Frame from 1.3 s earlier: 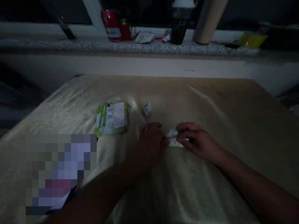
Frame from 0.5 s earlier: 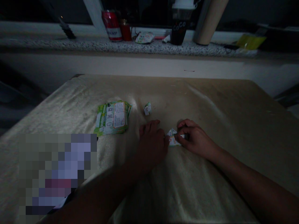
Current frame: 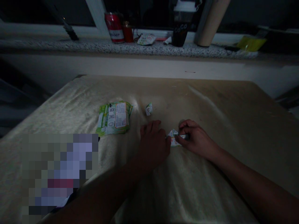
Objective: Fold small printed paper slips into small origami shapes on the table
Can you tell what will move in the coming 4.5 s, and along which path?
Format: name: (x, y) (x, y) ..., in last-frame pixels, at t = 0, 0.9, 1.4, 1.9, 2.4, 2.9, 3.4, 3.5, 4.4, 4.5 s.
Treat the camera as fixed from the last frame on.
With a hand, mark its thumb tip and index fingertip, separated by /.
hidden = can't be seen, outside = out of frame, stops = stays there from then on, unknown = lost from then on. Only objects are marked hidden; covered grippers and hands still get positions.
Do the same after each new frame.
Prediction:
green and white printed paper slip: (175, 139) (176, 139) (176, 140) (176, 139) (174, 137) (178, 139) (176, 140) (176, 140) (178, 144) (178, 145)
left hand: (170, 138)/(165, 137) (170, 139)/(165, 139) (162, 140)/(160, 141) (162, 141)/(167, 139) (166, 140)/(168, 140) (165, 140)/(167, 139) (167, 141)/(167, 140) (169, 141)/(168, 137) (179, 146)/(173, 133) (179, 146)/(173, 133)
right hand: (177, 137)/(178, 138) (179, 139)/(183, 139) (186, 138)/(190, 139) (185, 137)/(187, 138) (173, 139)/(179, 140) (189, 136)/(193, 136) (179, 139)/(179, 136) (179, 139)/(181, 139) (182, 145)/(182, 144) (182, 145)/(182, 144)

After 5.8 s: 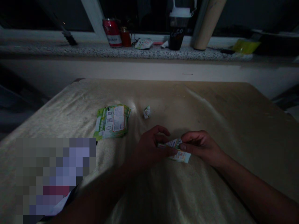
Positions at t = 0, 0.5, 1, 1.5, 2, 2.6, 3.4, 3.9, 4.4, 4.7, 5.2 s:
green and white printed paper slip: (178, 151) (180, 159) (181, 159) (180, 158) (176, 142) (174, 156) (171, 157) stops
left hand: (179, 153)/(168, 138) (180, 159)/(174, 139) (179, 160)/(173, 136) (177, 150)/(173, 131) (165, 139)/(171, 142) (174, 147)/(171, 149) (168, 143)/(167, 137) (167, 140)/(168, 139) (166, 142)/(169, 138) stops
right hand: (180, 148)/(180, 148) (182, 146)/(181, 150) (185, 146)/(180, 145) (184, 150)/(179, 149) (181, 146)/(181, 145) (178, 148)/(178, 146) (176, 145)/(177, 151) (176, 146)/(177, 149) (175, 146)/(170, 142) (175, 147)/(172, 147) (174, 146)/(170, 143)

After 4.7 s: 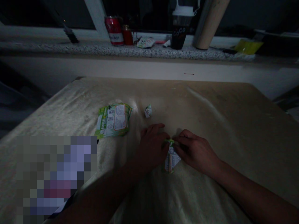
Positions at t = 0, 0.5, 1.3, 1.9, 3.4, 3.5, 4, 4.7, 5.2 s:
green and white printed paper slip: (172, 157) (171, 157) (171, 158) (172, 159) (173, 157) (173, 156) (173, 156) (170, 150) (171, 139)
left hand: (167, 144)/(170, 139) (167, 143)/(168, 139) (169, 143)/(168, 142) (168, 149)/(171, 146) (167, 150)/(169, 149) (167, 149)/(168, 149) (167, 150)/(169, 148) (169, 153)/(171, 144) (169, 157)/(170, 152)
right hand: (176, 146)/(173, 146) (175, 145)/(172, 142) (174, 149)/(170, 147) (174, 147)/(170, 138) (171, 139)/(173, 140) (169, 138)/(172, 138) (176, 141)/(177, 141) (176, 163)/(172, 158) (176, 151)/(173, 148)

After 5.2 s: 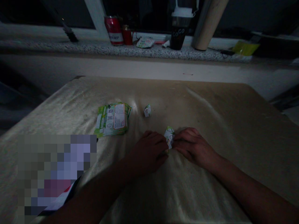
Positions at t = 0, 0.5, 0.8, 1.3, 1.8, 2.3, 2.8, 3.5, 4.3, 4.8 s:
green and white printed paper slip: (169, 138) (169, 138) (170, 142) (169, 143) (168, 144) (169, 141) (169, 143) (167, 147) (172, 148) (173, 149)
left hand: (167, 156)/(169, 151) (167, 152)/(168, 150) (167, 154)/(167, 155) (164, 152)/(164, 154) (160, 150)/(163, 149) (161, 150)/(162, 150) (160, 149)/(161, 149) (156, 142)/(166, 135) (164, 152)/(168, 142) (169, 157)/(171, 147)
right hand: (174, 149)/(171, 147) (175, 149)/(172, 147) (175, 156)/(170, 153) (173, 155)/(169, 155) (172, 155)/(169, 155) (170, 158)/(163, 156) (172, 162)/(166, 159) (177, 155)/(167, 155) (176, 164)/(173, 151) (179, 154)/(172, 147)

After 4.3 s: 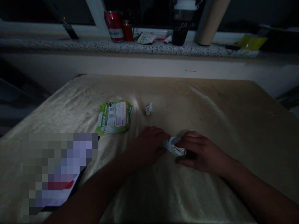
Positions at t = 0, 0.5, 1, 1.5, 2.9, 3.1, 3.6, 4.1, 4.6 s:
left hand: (165, 150)/(170, 140) (171, 155)/(173, 145) (172, 152)/(172, 146) (169, 153)/(170, 149) (170, 144)/(169, 141) (170, 144)/(169, 140) (168, 149)/(172, 142) (168, 147)/(173, 140) (170, 147)/(170, 137)
right hand: (178, 162)/(175, 149) (181, 153)/(174, 145) (180, 157)/(173, 145) (182, 158)/(178, 143) (183, 146)/(184, 148) stops

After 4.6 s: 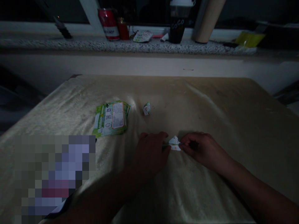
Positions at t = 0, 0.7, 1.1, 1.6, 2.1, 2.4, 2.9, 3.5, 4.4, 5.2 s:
left hand: (169, 147)/(169, 137) (170, 148)/(172, 138) (172, 148)/(172, 138) (171, 148)/(171, 138) (170, 148)/(170, 133) (173, 148)/(171, 132) (169, 148)/(170, 132) (160, 146)/(163, 138) (160, 146)/(163, 143) (163, 154)/(166, 145)
right hand: (182, 145)/(183, 148) (178, 147)/(179, 145) (178, 148)/(180, 145) (184, 148)/(185, 144) (186, 148)/(186, 147) (180, 148)/(180, 149) (181, 148)/(180, 149) (182, 147)/(182, 146) (177, 149)/(173, 135) (184, 148)/(182, 150)

